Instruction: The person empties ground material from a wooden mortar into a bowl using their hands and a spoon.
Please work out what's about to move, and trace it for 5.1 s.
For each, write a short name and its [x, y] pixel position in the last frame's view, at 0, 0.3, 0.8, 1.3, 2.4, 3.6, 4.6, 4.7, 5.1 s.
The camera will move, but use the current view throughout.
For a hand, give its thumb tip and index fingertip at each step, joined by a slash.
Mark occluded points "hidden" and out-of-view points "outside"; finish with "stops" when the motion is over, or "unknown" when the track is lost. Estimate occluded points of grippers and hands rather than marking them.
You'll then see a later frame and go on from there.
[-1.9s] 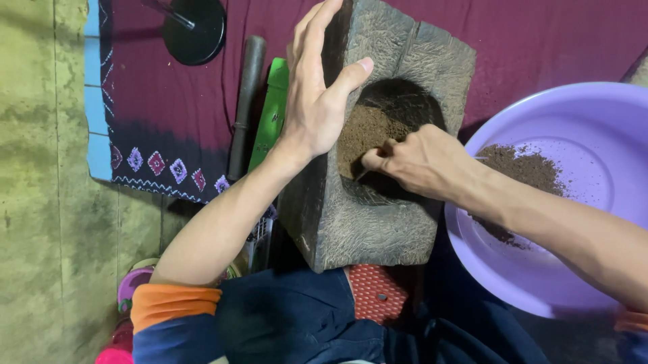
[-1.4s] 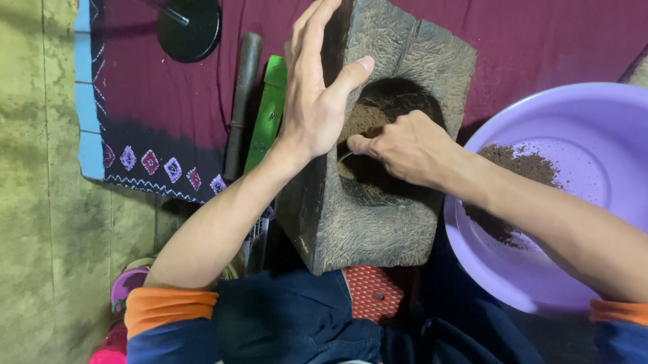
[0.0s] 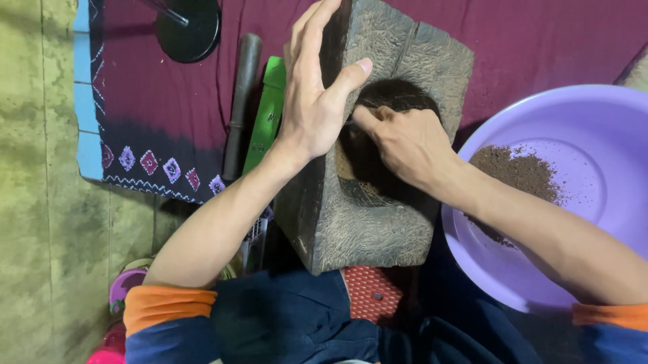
metal spoon: [350, 123] [357, 137] [342, 142] [359, 111] hidden [367, 120] [359, 126] [376, 127] [357, 120]
right hand: [384, 128]/[368, 117] [398, 148]/[377, 129] [372, 157]/[360, 141] [383, 129]/[381, 125] [379, 155]/[365, 140] [398, 139]/[373, 119] [374, 144]/[356, 132] [398, 153]/[375, 130] [365, 141]/[354, 123]

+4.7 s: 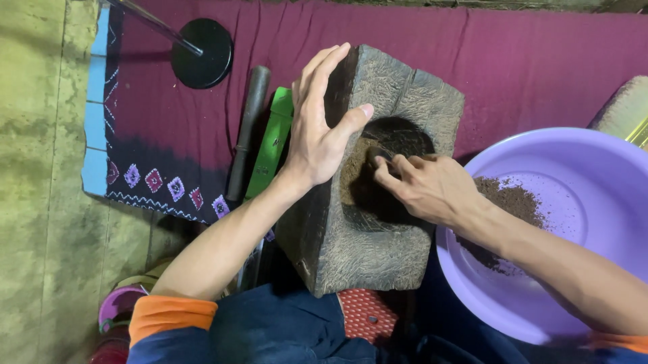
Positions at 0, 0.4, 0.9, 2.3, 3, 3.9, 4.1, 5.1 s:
metal spoon: [380, 157] [363, 151] [399, 182] [368, 147] [373, 151] [385, 165] [367, 144] [376, 148]
right hand: [400, 181]/[379, 160] [370, 170]/[360, 154] [415, 196]/[403, 186] [372, 161]/[380, 146] [371, 165]/[389, 154] [385, 178]/[402, 169] [358, 156]/[374, 150] [370, 163]/[399, 161]

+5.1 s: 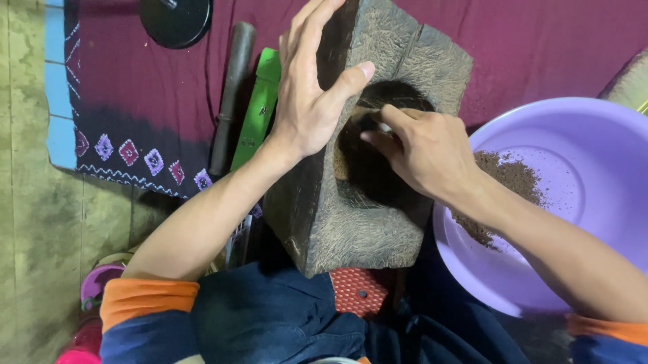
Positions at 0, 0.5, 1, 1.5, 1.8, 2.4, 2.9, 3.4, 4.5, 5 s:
metal spoon: [371, 117] [383, 155] [384, 141] [370, 160] [383, 160] [355, 135] [371, 142] [359, 157] [356, 113] [360, 107]
right hand: [364, 134]/[395, 132] [393, 171]/[388, 152] [383, 151]/[405, 149] [372, 177]/[387, 163] [385, 171]/[407, 169] [342, 144]/[364, 145] [365, 151]/[396, 155] [360, 164]/[382, 167] [355, 120]/[370, 110] [356, 113]/[356, 91]

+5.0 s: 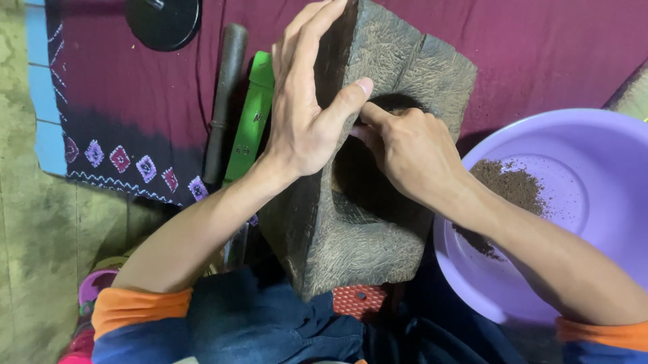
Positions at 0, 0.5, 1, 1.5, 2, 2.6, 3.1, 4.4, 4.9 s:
metal spoon: [358, 121] [356, 145] [373, 139] [361, 126] [364, 174] [392, 149] [384, 136] [376, 169] [400, 172]
left hand: [364, 83]/[341, 6] [362, 86]/[340, 9] [363, 88]/[340, 10] [363, 86]/[339, 10] [360, 89]/[338, 13] [360, 87]/[337, 17] [356, 90]/[327, 24] [361, 90]/[324, 17] [384, 146]/[373, 86]
right hand: [354, 128]/[354, 103] [355, 157]/[374, 153] [365, 150]/[394, 154] [352, 146]/[365, 141] [359, 186]/[370, 176] [394, 168]/[410, 158] [412, 140]/[403, 124] [394, 196]/[399, 186] [399, 182]/[413, 178]

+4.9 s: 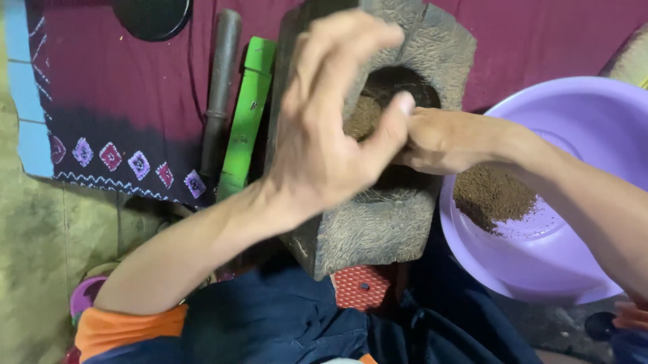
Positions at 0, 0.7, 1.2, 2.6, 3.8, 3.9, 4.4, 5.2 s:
metal spoon: [404, 149] [456, 147] [542, 168] [345, 130] [389, 155] [390, 155] [435, 142] [534, 147]
left hand: [403, 100]/[391, 36] [453, 261]/[473, 233] [456, 250]/[471, 223] [397, 267]/[415, 231] [446, 257]/[480, 234] [440, 255]/[469, 223] [452, 253]/[467, 218] [468, 246]/[468, 210]
right hand: [404, 160]/[418, 156] [463, 158]/[482, 164] [549, 182]/[551, 190] [379, 125]/[351, 110] [401, 144]/[428, 156] [398, 152]/[427, 157] [440, 148]/[464, 144] [578, 164]/[561, 144]

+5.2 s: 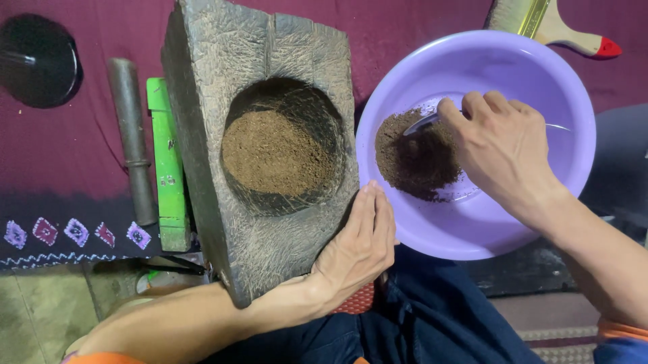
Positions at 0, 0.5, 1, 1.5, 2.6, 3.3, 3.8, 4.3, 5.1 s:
metal spoon: [433, 118] [436, 103] [430, 87] [373, 108] [307, 139] [278, 139] [310, 132] [319, 136] [309, 153]
left hand: [393, 229]/[386, 193] [405, 223]/[389, 187] [396, 222]/[394, 187] [387, 253]/[401, 218] [297, 260]/[289, 269] [304, 258]/[296, 267] [304, 256]/[296, 267] [302, 256]/[296, 261] [301, 255]/[296, 267]
right hand: [474, 124]/[454, 110] [461, 97]/[460, 100] [453, 79]/[451, 75] [402, 95]/[399, 90] [336, 140]/[300, 140] [318, 130]/[284, 116] [333, 136]/[309, 121] [333, 138]/[317, 123] [315, 138]/[348, 151]

